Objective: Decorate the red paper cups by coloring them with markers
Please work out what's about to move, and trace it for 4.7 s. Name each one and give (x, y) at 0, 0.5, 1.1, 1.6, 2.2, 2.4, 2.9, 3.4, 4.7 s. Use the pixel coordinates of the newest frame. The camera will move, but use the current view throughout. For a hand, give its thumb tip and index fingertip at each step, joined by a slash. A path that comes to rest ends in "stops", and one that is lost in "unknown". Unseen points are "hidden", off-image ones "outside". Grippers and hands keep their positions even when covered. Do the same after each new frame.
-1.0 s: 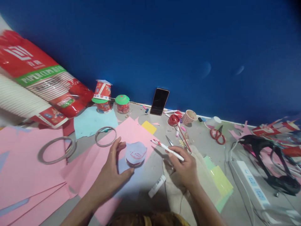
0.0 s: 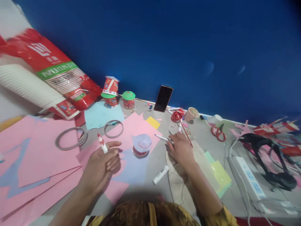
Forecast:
white marker with red tip: (103, 146) (121, 144) (126, 141) (130, 141) (124, 142) (124, 141) (126, 143) stops
white marker with blue end: (164, 139) (169, 135) (176, 146) (161, 155) (151, 158) (148, 158) (150, 156) stops
left hand: (123, 149)/(120, 147) (135, 151)/(128, 135) (144, 153)/(131, 128) (144, 153)/(130, 131) (135, 143)/(128, 154) (135, 144)/(129, 153) (138, 146)/(132, 154) stops
right hand: (169, 142)/(168, 141) (171, 140)/(171, 141) (177, 145)/(175, 145) (162, 154)/(157, 155) (153, 157)/(149, 158) (149, 158)/(147, 159) (152, 155)/(149, 156) (151, 155)/(148, 156) (151, 152)/(147, 154)

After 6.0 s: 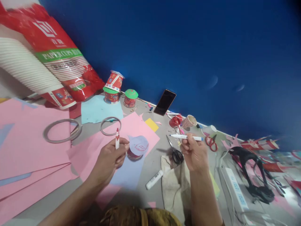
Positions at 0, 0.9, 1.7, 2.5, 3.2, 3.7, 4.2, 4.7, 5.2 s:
white marker with red tip: (118, 141) (127, 146) (129, 146) (129, 147) (129, 146) (127, 146) (122, 147) (126, 147) (123, 148)
white marker with blue end: (186, 137) (160, 150) (149, 149) (148, 148) (148, 149) (173, 146) (174, 145) (163, 139) (165, 142)
left hand: (132, 144)/(125, 146) (139, 151)/(139, 139) (140, 154)/(140, 139) (140, 153)/(140, 138) (139, 153)/(140, 138) (138, 153)/(138, 139) (137, 154)/(130, 138) (139, 152)/(134, 137) (135, 150)/(132, 139)
right hand: (188, 133)/(186, 137) (157, 147)/(155, 150) (143, 146)/(142, 154) (143, 146)/(143, 153) (144, 145)/(142, 153) (170, 144)/(168, 145) (171, 144)/(168, 142) (159, 147)/(157, 138) (163, 142)/(160, 139)

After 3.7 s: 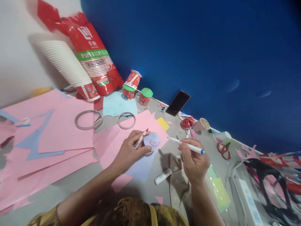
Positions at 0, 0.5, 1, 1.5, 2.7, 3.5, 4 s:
white marker with red tip: (141, 139) (136, 140) (140, 140) (137, 141) hidden (128, 138) (128, 140)
white marker with blue end: (186, 145) (188, 145) (176, 138) (179, 141) (171, 140) (170, 140) (168, 139)
left hand: (150, 147)/(150, 134) (150, 148)/(144, 133) (152, 147)/(148, 132) (147, 145)/(145, 134) unknown
right hand: (183, 143)/(180, 143) (183, 144)/(180, 142) (170, 145)/(169, 136) (174, 141)/(171, 138) (166, 147)/(164, 139) (166, 147)/(163, 142) (165, 148)/(162, 143)

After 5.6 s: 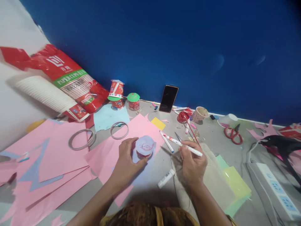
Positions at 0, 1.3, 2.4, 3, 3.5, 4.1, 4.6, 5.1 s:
white marker with red tip: hidden (165, 167) (165, 170) (163, 171) (164, 170) (174, 163) (164, 168) (162, 169)
left hand: (144, 157)/(139, 140) (148, 156)/(145, 143) (146, 156)/(144, 143) (145, 156)/(143, 143) (146, 156)/(144, 143) stops

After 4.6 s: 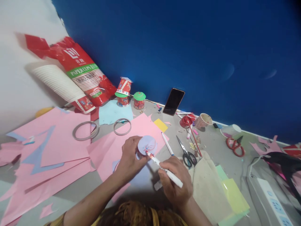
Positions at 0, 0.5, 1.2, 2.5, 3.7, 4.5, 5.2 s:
red paper cup with lavender paper lid: (146, 146) (146, 147) (146, 147) (147, 147) (143, 143) (148, 141) (154, 140)
white marker with red tip: (164, 169) (162, 170) (163, 169) (164, 169) (178, 163) (176, 151) (174, 144)
left hand: (147, 153)/(146, 141) (146, 154)/(146, 141) (147, 154)/(147, 141) (148, 154)/(147, 141) (143, 152)/(139, 132) unknown
right hand: (163, 167)/(158, 169) (160, 169)/(156, 169) (161, 167)/(156, 169) (162, 169)/(157, 169) (177, 162)/(172, 162) (174, 151)/(169, 146) (168, 142)/(168, 141)

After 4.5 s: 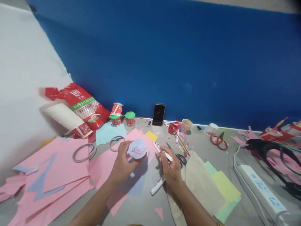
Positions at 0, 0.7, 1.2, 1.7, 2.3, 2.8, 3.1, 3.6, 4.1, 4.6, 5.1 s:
red paper cup with lavender paper lid: (140, 150) (144, 146) (149, 149) (148, 155) (145, 153) (145, 151) (143, 150) (140, 149) (142, 150) stops
white marker with red tip: (163, 152) (160, 147) (162, 146) (158, 148) (158, 149) (159, 147) (156, 145) (169, 148) (159, 156) stops
right hand: (161, 152)/(158, 150) (155, 145)/(157, 147) (158, 145)/(159, 147) (153, 149)/(154, 150) (153, 148)/(156, 150) (156, 146)/(158, 148) (155, 145)/(156, 147) (168, 146)/(167, 148) (157, 158)/(153, 153) (155, 156)/(152, 153) (155, 155)/(152, 153)

